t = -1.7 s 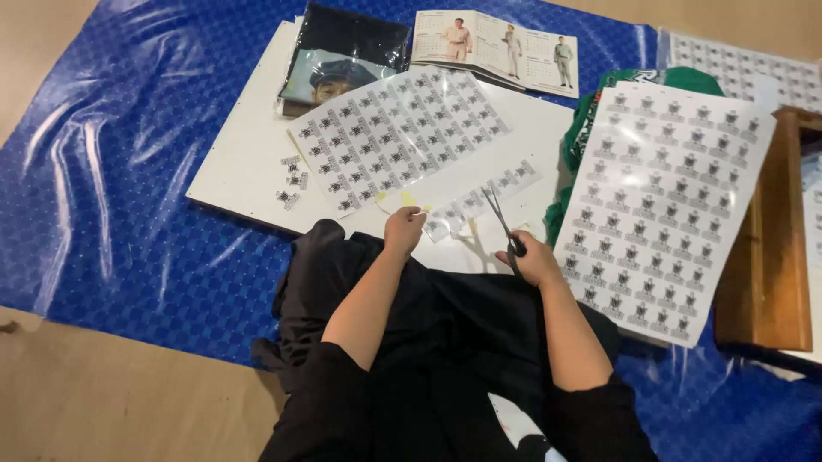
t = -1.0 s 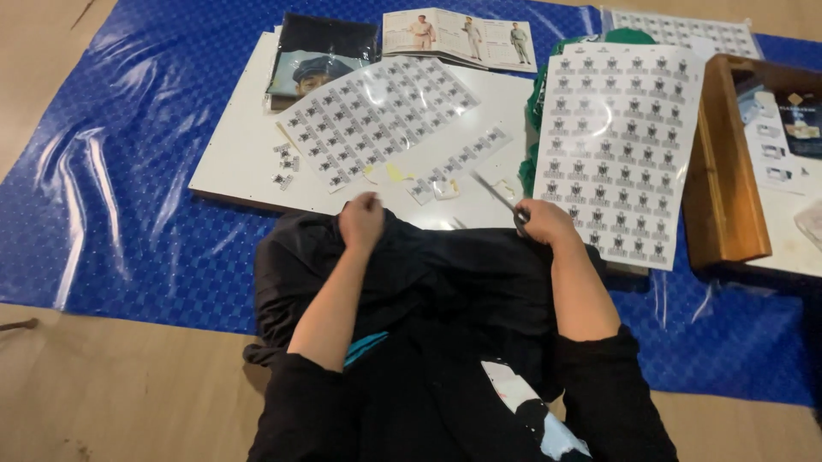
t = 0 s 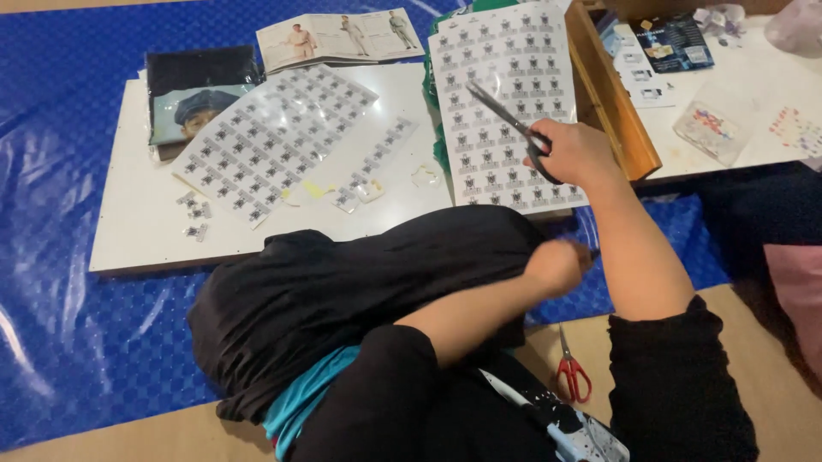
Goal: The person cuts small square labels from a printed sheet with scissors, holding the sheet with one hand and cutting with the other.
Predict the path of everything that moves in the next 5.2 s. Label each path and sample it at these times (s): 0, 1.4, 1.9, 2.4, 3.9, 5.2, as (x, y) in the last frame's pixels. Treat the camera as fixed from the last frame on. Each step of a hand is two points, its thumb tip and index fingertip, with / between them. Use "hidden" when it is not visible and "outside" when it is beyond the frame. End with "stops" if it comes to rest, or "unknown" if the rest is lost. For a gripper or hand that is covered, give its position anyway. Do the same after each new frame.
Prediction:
black-handled scissors: (519, 127) (499, 266) (511, 263) (505, 261) (493, 267) (474, 256)
strip of printed labels: (375, 163) (510, 196) (522, 194) (534, 207) (516, 211) (512, 194)
left hand: (584, 266)/(583, 265) (456, 242)/(427, 229) (461, 243)/(451, 236) (471, 248)/(445, 232) (434, 234)/(417, 232) (446, 224)/(440, 219)
right hand: (532, 161)/(534, 138) (497, 265)/(491, 273) (500, 283)/(502, 269) (499, 275)/(495, 271) (484, 275)/(486, 279) (469, 276)/(467, 266)

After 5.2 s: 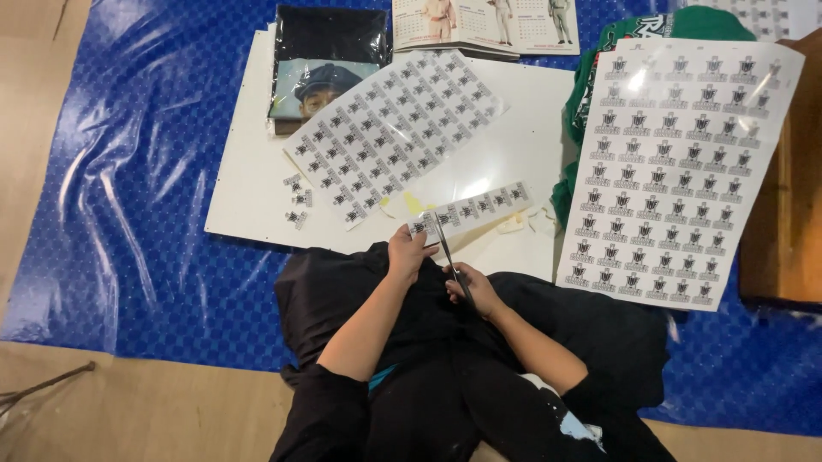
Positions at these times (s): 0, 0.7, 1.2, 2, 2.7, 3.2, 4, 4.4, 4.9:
black-handled scissors: (451, 262) (451, 269) (456, 271) (457, 268) (478, 239) (466, 216) (465, 215) (477, 218) (459, 249)
strip of printed labels: (469, 212) (470, 220) (476, 224) (487, 222) stops
small square printed label: hidden hidden hidden hidden (439, 242) (445, 236) (441, 229) (439, 235) (419, 224)
left hand: (423, 232)/(420, 226) (427, 240)/(425, 232) (436, 246)/(431, 237) (439, 250)/(435, 241) (438, 248)/(437, 243) (440, 242)/(437, 235) (430, 233)/(430, 228) (427, 236)/(427, 227) (424, 235)/(422, 232)
right hand: (445, 282)/(445, 271) (446, 294)/(447, 280) (448, 291)/(450, 280) (450, 287)/(450, 279) (460, 259)/(470, 240) (449, 243)/(458, 221) (445, 245)/(457, 220) (454, 243)/(465, 223) (451, 273)/(452, 254)

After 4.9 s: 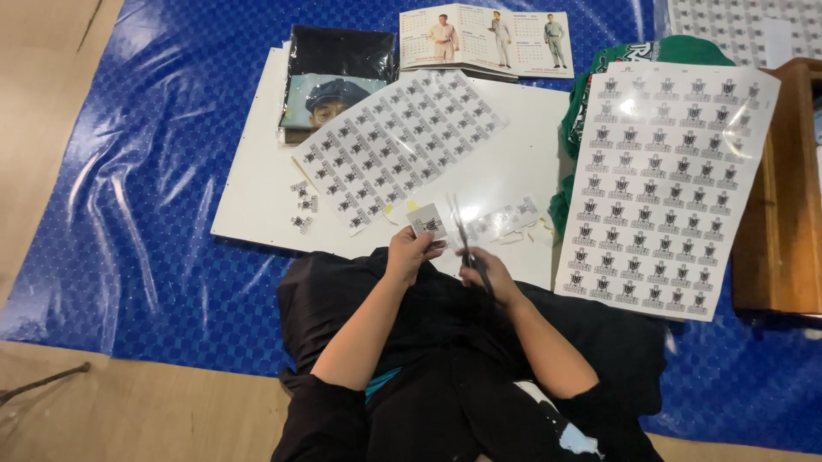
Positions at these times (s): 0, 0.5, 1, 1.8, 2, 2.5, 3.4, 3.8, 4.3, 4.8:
black-handled scissors: (466, 248) (459, 268) (461, 270) (490, 235) (488, 227) (462, 279) (460, 268) stops
small square printed label: (426, 223) (427, 222) (428, 224) (455, 246) (452, 235) (431, 218) (448, 229) stops
left hand: (431, 234)/(430, 231) (432, 235)/(430, 232) (432, 234)/(431, 231) (447, 250)/(448, 247) (441, 242)/(443, 246) (425, 231)/(424, 235) (442, 240)/(438, 246) stops
right hand: (458, 272)/(459, 253) (454, 292)/(453, 277) (453, 292)/(453, 275) (466, 257)/(478, 240) (466, 247)/(477, 230) (457, 304)/(457, 287) (453, 290)/(451, 276) stops

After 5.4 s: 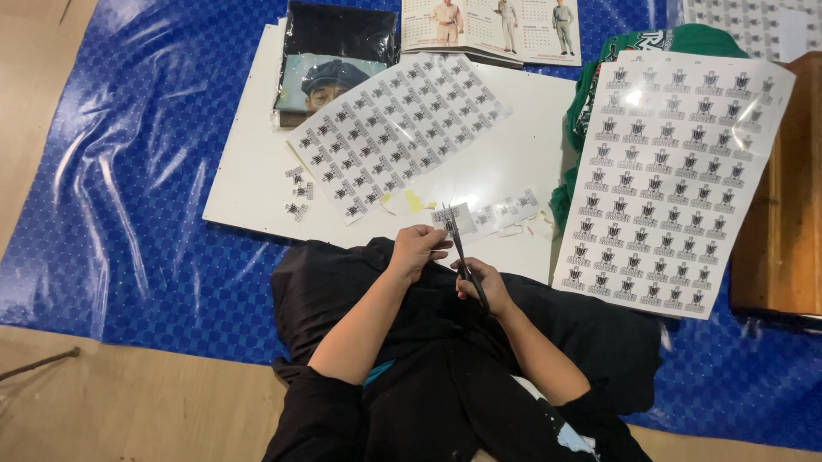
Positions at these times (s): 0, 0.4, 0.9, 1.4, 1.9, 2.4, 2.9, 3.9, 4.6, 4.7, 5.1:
left hand: (444, 231)/(439, 239) (445, 233)/(440, 240) (446, 236)/(441, 242) (446, 237)/(441, 242) (448, 238)/(443, 244) (448, 237)/(443, 243) (451, 239)/(443, 246) (457, 243)/(454, 240) (462, 242)/(459, 250) stops

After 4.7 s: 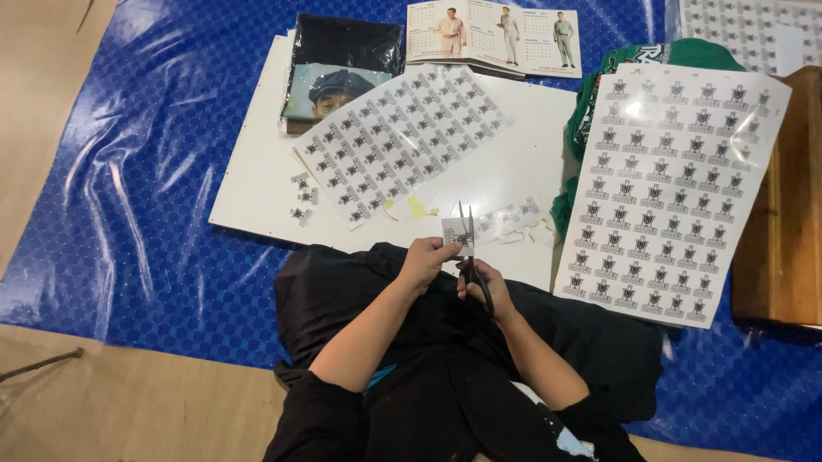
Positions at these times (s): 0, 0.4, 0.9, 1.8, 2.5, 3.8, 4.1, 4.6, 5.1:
left hand: (465, 244)/(462, 253) (468, 245)/(460, 257) (468, 245)/(457, 259) (469, 244)/(455, 261) (462, 245)/(451, 256) (447, 243)/(446, 246) (447, 245)/(445, 247) stops

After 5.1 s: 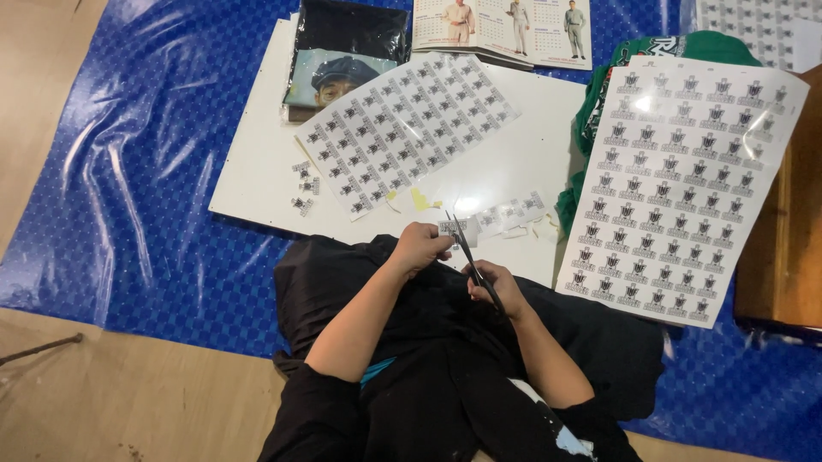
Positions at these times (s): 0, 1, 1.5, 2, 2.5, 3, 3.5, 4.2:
left hand: (447, 243)/(448, 248) (448, 248)/(449, 250) (454, 245)/(453, 250) (456, 245)/(455, 246) (454, 247)/(455, 247) (458, 247)/(459, 248) (462, 246)/(462, 250) (464, 238)/(460, 240)

